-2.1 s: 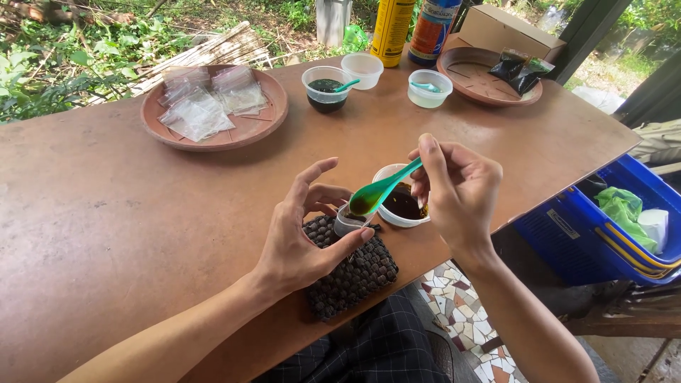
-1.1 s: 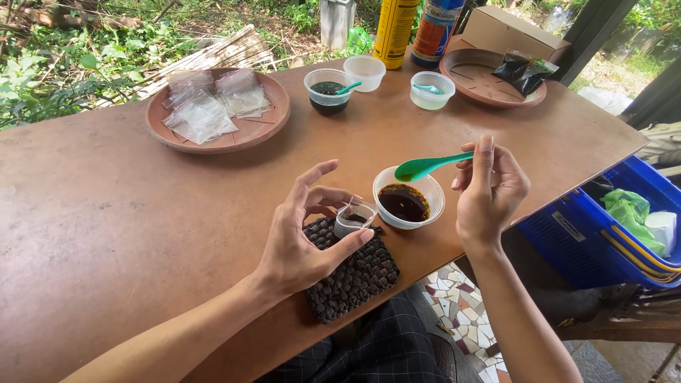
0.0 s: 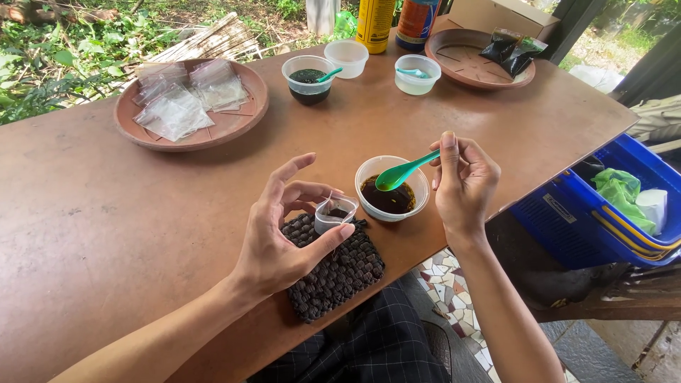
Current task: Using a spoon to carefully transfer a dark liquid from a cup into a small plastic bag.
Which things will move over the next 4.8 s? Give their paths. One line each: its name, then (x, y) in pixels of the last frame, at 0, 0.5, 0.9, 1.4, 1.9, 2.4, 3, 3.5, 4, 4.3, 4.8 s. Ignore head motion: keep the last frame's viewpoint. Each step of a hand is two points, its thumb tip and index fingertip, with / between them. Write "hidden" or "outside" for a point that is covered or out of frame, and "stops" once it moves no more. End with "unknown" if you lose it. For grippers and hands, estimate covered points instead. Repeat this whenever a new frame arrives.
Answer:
green plastic soup spoon: (408, 168) (406, 169) (405, 173) (408, 179) (414, 176) (415, 159) (370, 176) (358, 191) (407, 155) (420, 154) (411, 166)
right hand: (447, 138)/(431, 152) (443, 139)/(427, 154) (437, 139)/(424, 156) (437, 140)/(422, 163) (438, 139)/(427, 162) (443, 118)/(431, 142) (404, 125)/(391, 153) (396, 183)/(389, 179) (470, 125)/(442, 137) (475, 127)/(450, 139) (458, 139)/(438, 150)

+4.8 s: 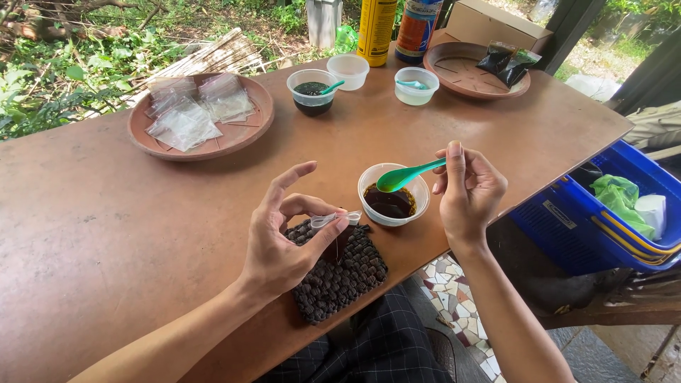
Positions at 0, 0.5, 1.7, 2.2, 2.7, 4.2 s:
green plastic soup spoon: (411, 172) (412, 182) (407, 180) (408, 186) (419, 172) (393, 174)
right hand: (455, 147)/(436, 157) (452, 152)/(436, 168) (435, 152)/(424, 165) (434, 148)/(422, 169) (447, 136)/(435, 158) (448, 147)/(427, 154)

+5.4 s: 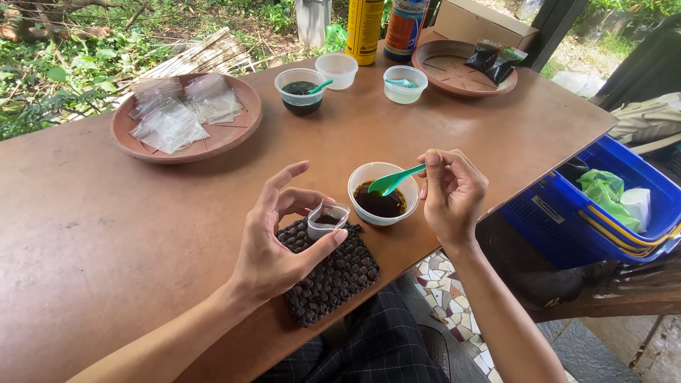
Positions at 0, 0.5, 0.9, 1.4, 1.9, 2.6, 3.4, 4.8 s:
green plastic soup spoon: (397, 178) (399, 183) (402, 183) (407, 178) (384, 170) (348, 196) (408, 162) (392, 184)
left hand: (341, 233)/(308, 164) (342, 233)/(308, 165) (341, 233)/(308, 164) (342, 234)/(308, 164) (343, 233)/(307, 162) (341, 231)/(305, 162) (339, 228)/(304, 164) (332, 220)/(302, 165)
right hand: (430, 156)/(420, 165) (425, 152)/(414, 168) (430, 146)/(416, 167) (434, 143)/(422, 165) (411, 128)/(399, 151) (384, 165)/(376, 175) (459, 140)/(437, 150) (420, 152)/(411, 167)

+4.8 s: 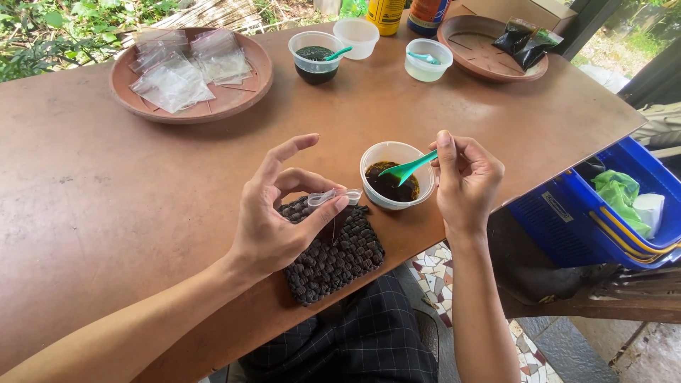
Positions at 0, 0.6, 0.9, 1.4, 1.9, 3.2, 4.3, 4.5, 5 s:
green plastic soup spoon: (409, 168) (412, 168) (420, 162) (426, 151) (383, 161) (431, 144) (415, 163) stops
left hand: (345, 201)/(317, 138) (353, 211)/(320, 137) (355, 214)/(321, 136) (357, 217)/(323, 135) (357, 219)/(322, 135) (353, 204)/(320, 135) (356, 211)/(326, 137) stops
right hand: (443, 136)/(430, 151) (445, 133)/(433, 153) (449, 129)/(437, 149) (459, 115)/(445, 136) (420, 116)/(404, 141) (500, 123)/(471, 129) (459, 128)/(440, 146) (455, 128)/(437, 150) (451, 129)/(435, 152)

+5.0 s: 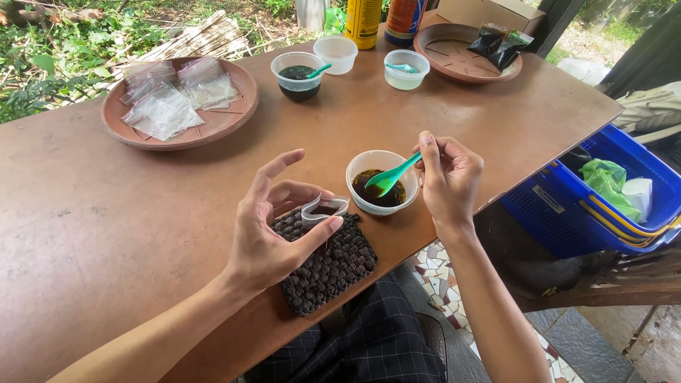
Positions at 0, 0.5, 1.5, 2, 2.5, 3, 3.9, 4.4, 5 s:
right hand: (425, 134)/(413, 156) (440, 134)/(422, 151) (426, 136)/(411, 153) (424, 135)/(411, 152) (421, 135)/(409, 155) (433, 140)/(419, 154) (431, 150)/(420, 157) (437, 140)/(423, 153) (426, 135)/(412, 154)

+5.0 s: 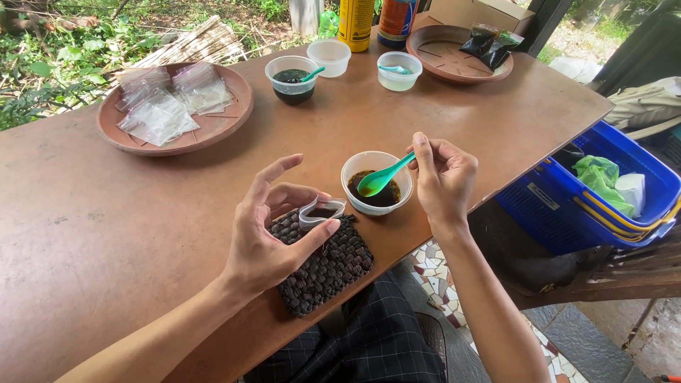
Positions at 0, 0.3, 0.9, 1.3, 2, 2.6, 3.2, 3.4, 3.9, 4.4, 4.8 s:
green plastic soup spoon: (387, 173) (388, 173) (393, 173) (395, 169) (365, 164) (344, 184) (376, 163) (392, 154) (386, 171) stops
right hand: (419, 135)/(406, 154) (418, 135)/(405, 153) (420, 134)/(407, 155) (423, 132)/(411, 153) (394, 119)/(382, 144) (384, 155)/(374, 161) (431, 133)/(408, 144) (442, 122)/(422, 137) (416, 132)/(406, 153) stops

